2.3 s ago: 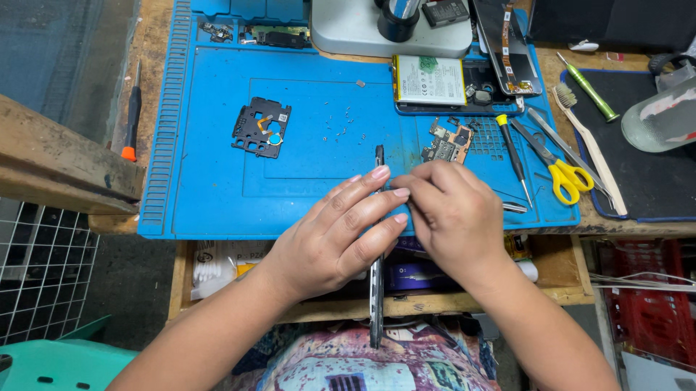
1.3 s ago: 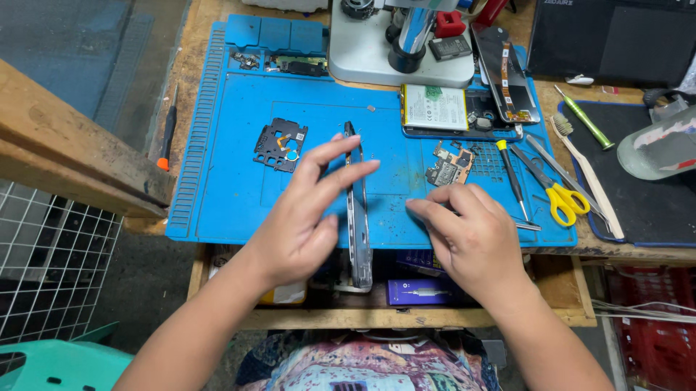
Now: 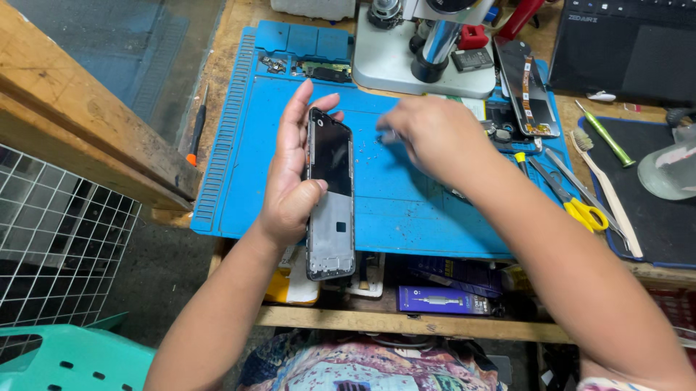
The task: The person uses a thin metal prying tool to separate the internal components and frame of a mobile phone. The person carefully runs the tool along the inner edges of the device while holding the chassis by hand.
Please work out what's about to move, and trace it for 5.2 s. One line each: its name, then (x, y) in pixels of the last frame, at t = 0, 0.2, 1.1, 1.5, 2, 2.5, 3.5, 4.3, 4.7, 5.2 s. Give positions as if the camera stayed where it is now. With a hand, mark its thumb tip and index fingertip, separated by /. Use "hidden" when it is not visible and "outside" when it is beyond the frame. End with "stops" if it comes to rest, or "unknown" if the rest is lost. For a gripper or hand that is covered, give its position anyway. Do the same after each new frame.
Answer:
phone chassis frame: (331, 193) (333, 194) (332, 194) (333, 196) (385, 192) (391, 195) stops
thin metal prying tool: (387, 137) (402, 173) (386, 148) (389, 140) (446, 145) (510, 151) (506, 147) (512, 202) (520, 224) (504, 162)
left hand: (317, 193)/(307, 84) (319, 195)/(311, 86) (320, 193)/(313, 87) (322, 196)/(318, 87) (389, 179)/(372, 96) (402, 174)/(394, 97) (400, 171)/(390, 90) stops
right hand: (395, 136)/(380, 131) (411, 168)/(394, 166) (400, 152)/(378, 152) (405, 145)/(377, 143) (421, 136)/(427, 137) (415, 159)/(408, 149) (411, 153)/(405, 145) (413, 210)/(405, 196) (425, 237)/(409, 223) (407, 154)/(405, 145)

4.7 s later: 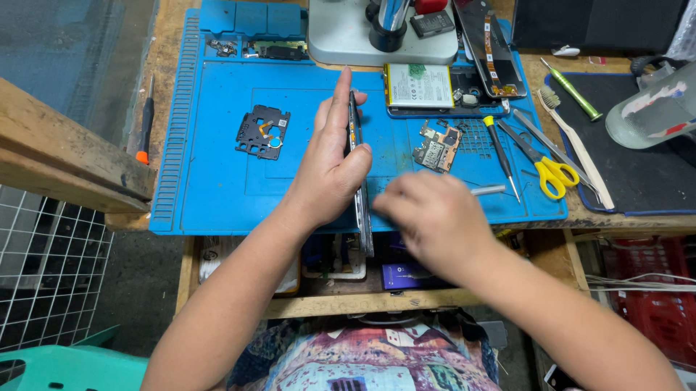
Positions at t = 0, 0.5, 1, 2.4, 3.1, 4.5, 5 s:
thin metal prying tool: (487, 190) (469, 130) (469, 132) (471, 128) (477, 162) (482, 190) (482, 197)
right hand: (396, 215)/(379, 202) (371, 132)/(369, 123) (380, 142)/(368, 133) (375, 133)/(370, 127) (380, 172)/(374, 167) (389, 212)/(378, 206) (390, 225)/(379, 218)

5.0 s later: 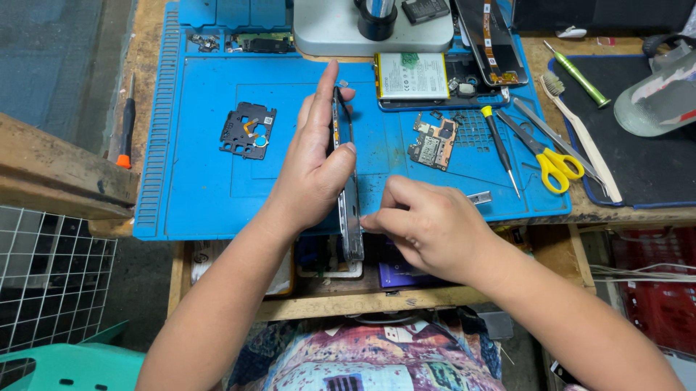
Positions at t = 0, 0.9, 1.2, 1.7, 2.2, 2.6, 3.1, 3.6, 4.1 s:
thin metal prying tool: (477, 199) (482, 213) (481, 219) (507, 178) (465, 100) (462, 108) (463, 113) (463, 116) (461, 120)
right hand: (382, 229)/(370, 222) (383, 243)/(372, 236) (384, 250)/(372, 243) (393, 173)/(389, 158) (362, 119)/(362, 115) (369, 124)/(359, 114) (368, 126)/(357, 115) (368, 128)/(359, 116) (365, 134)/(361, 127)

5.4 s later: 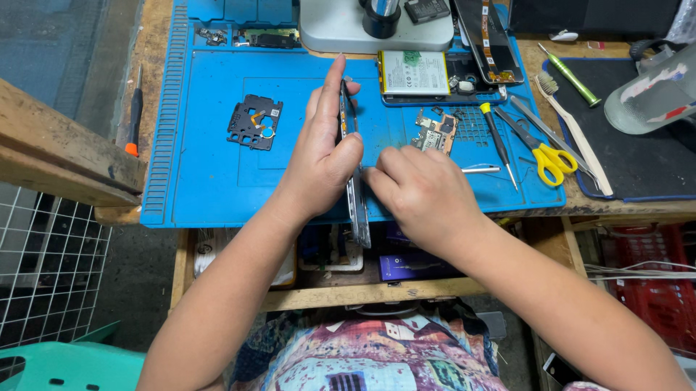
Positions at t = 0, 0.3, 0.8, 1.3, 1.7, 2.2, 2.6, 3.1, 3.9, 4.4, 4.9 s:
thin metal prying tool: (478, 169) (486, 199) (492, 137) (468, 102) (468, 103) (468, 104) (468, 108) (478, 160) (479, 152) (481, 154) (489, 187)
right hand: (381, 189)/(373, 177) (386, 222)/(374, 203) (389, 148)/(383, 139) (375, 118)/(362, 111) (373, 117)/(362, 109) (370, 118)/(362, 109) (372, 128)/(361, 118) (381, 178)/(369, 162) (379, 157)/(373, 152) (378, 161)/(371, 157) (394, 202)/(374, 192)

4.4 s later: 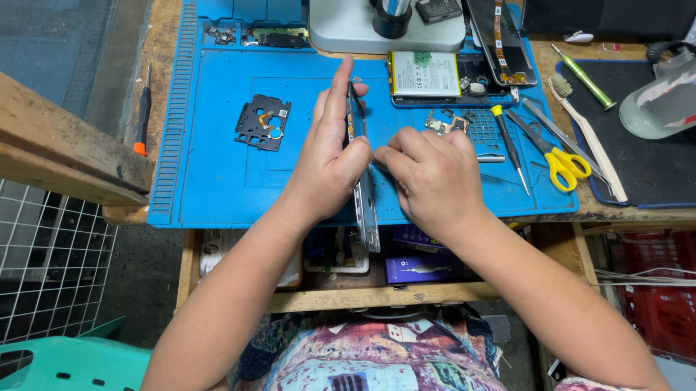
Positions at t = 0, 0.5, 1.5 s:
thin metal prying tool: (490, 159) (498, 192) (494, 157)
right hand: (386, 164)/(378, 159) (401, 206)/(382, 195) (386, 166)/(384, 163)

